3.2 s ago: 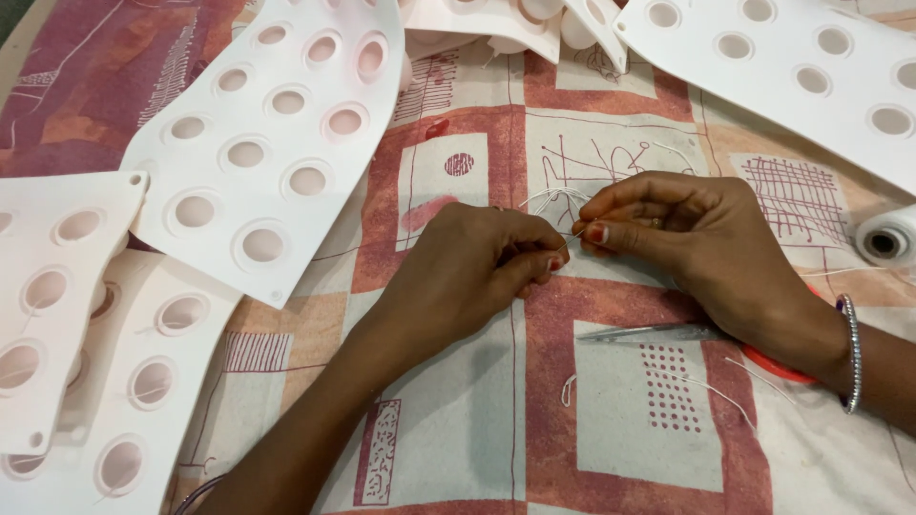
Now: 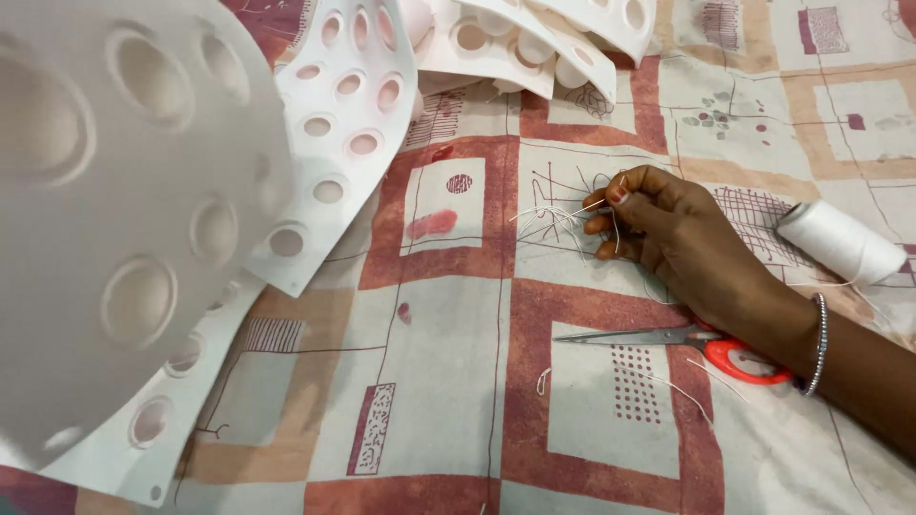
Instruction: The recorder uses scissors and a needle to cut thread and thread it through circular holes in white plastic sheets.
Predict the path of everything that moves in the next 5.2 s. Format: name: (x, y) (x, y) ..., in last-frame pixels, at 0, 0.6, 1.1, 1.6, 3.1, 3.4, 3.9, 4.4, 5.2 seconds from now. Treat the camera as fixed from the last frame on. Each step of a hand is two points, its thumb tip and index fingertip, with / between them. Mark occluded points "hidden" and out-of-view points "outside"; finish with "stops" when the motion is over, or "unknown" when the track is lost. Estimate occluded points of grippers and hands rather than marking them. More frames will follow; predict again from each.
white silicone mold sheet with round cavities and threads: (122, 215) (261, 373) (262, 389) (324, 393) (288, 370) (284, 370) (281, 372) (287, 370) (308, 363)
long metal needle: (595, 205) (584, 211) (589, 213) (602, 211) (603, 271) (593, 277) (585, 293) (580, 287) (518, 314)
short white thread piece: (615, 222) (609, 235) (613, 238) (623, 231) (763, 290) (744, 305) (633, 322) (625, 298) hidden
left hand: (317, 212)/(340, 108) outside/(255, 452) (495, 414)/(492, 386) (512, 400)/(513, 380) (466, 235)/(479, 245) (468, 237)/(481, 247) (448, 241)/(497, 248) (500, 284)/(507, 247) (506, 296)/(509, 271)
right hand: (622, 194)/(600, 200) (616, 201)/(593, 209) (619, 201)/(599, 211) (631, 194)/(616, 202) (730, 272)/(739, 249) (714, 274)/(712, 257) (628, 312)/(629, 290) (624, 283)/(639, 269) (593, 327)/(584, 314)

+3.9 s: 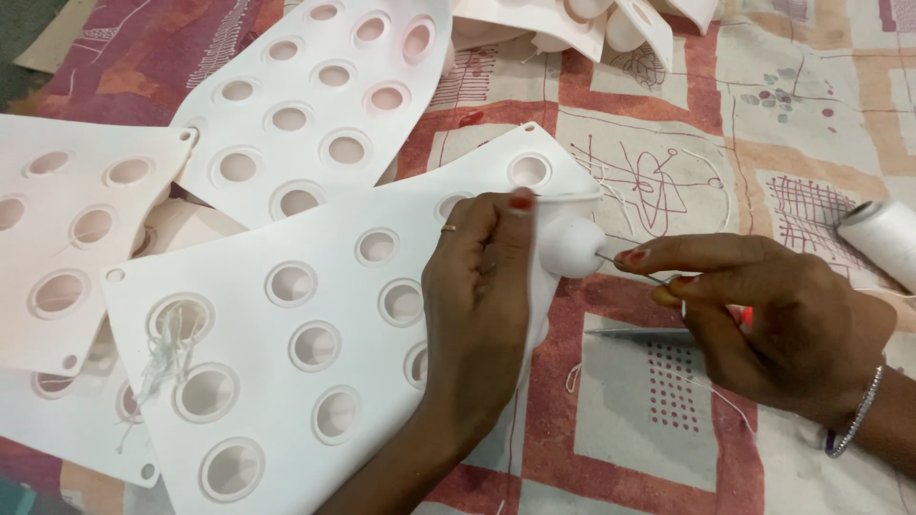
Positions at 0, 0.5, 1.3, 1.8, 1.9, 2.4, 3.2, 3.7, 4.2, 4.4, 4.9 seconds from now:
white silicone mold sheet with round cavities and threads: (329, 326) (331, 326) (361, 318) (359, 321) (359, 320) (362, 325) (377, 326) (373, 328) (358, 321) stops
long metal needle: (633, 272) (632, 265) (573, 286) (599, 277) (604, 275) (624, 268) (639, 247) (643, 246) (651, 244) stops
short white thread piece: (683, 305) (680, 279) hidden hidden hidden hidden hidden hidden hidden hidden hidden
left hand: (503, 206)/(549, 218) (548, 256)/(557, 218) (560, 267)/(570, 239) (590, 296)/(625, 278) (611, 302)/(623, 237) (614, 327)/(610, 247) (526, 322)/(526, 287) (598, 294)/(606, 278) (584, 311)/(598, 298) (584, 313)/(595, 299) (597, 299)/(595, 289)
right hand: (676, 295)/(684, 271) (680, 263)/(699, 249) (642, 307)/(633, 293) (611, 317)/(608, 270) (615, 319)/(605, 275) (650, 268)/(648, 243) (653, 249)/(648, 233) (662, 238)/(658, 236) (672, 239)/(660, 246) (673, 238)/(661, 245) (679, 233)/(663, 242)

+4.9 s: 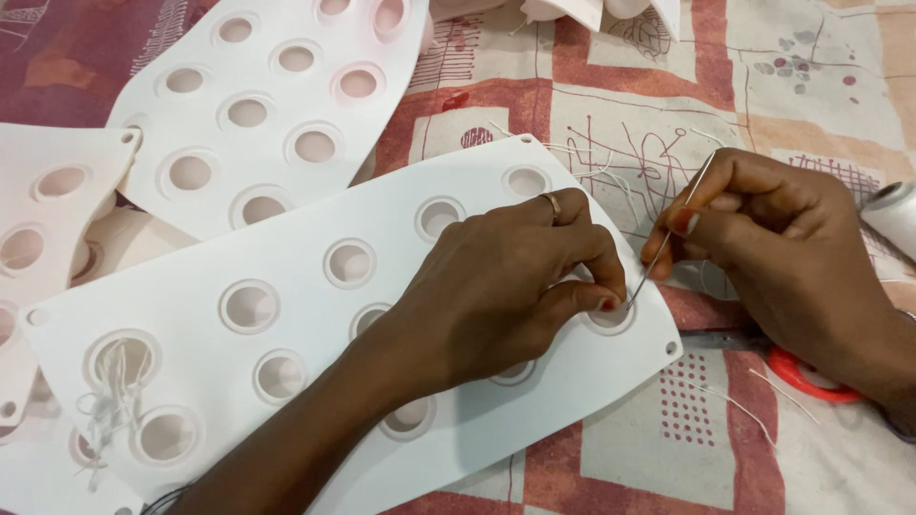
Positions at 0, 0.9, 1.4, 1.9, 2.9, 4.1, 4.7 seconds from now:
long metal needle: (671, 230) (669, 216) (509, 100) (562, 140) (554, 190) (541, 164) (600, 173)
short white thread piece: hidden hidden (610, 167) (633, 175) (629, 176) (607, 208) (653, 247)
left hand: (608, 303)/(606, 293) (623, 241)/(649, 193) (497, 116)/(528, 111) (535, 162)/(562, 161) (574, 226)/(577, 217) (575, 213)/(576, 206) (577, 187)/(592, 234)
right hand: (697, 221)/(679, 231) (703, 203)/(680, 210) (663, 189)/(667, 149) (679, 190)/(673, 176) (700, 166)/(695, 142) (638, 247)/(631, 177) (671, 216)/(657, 192)

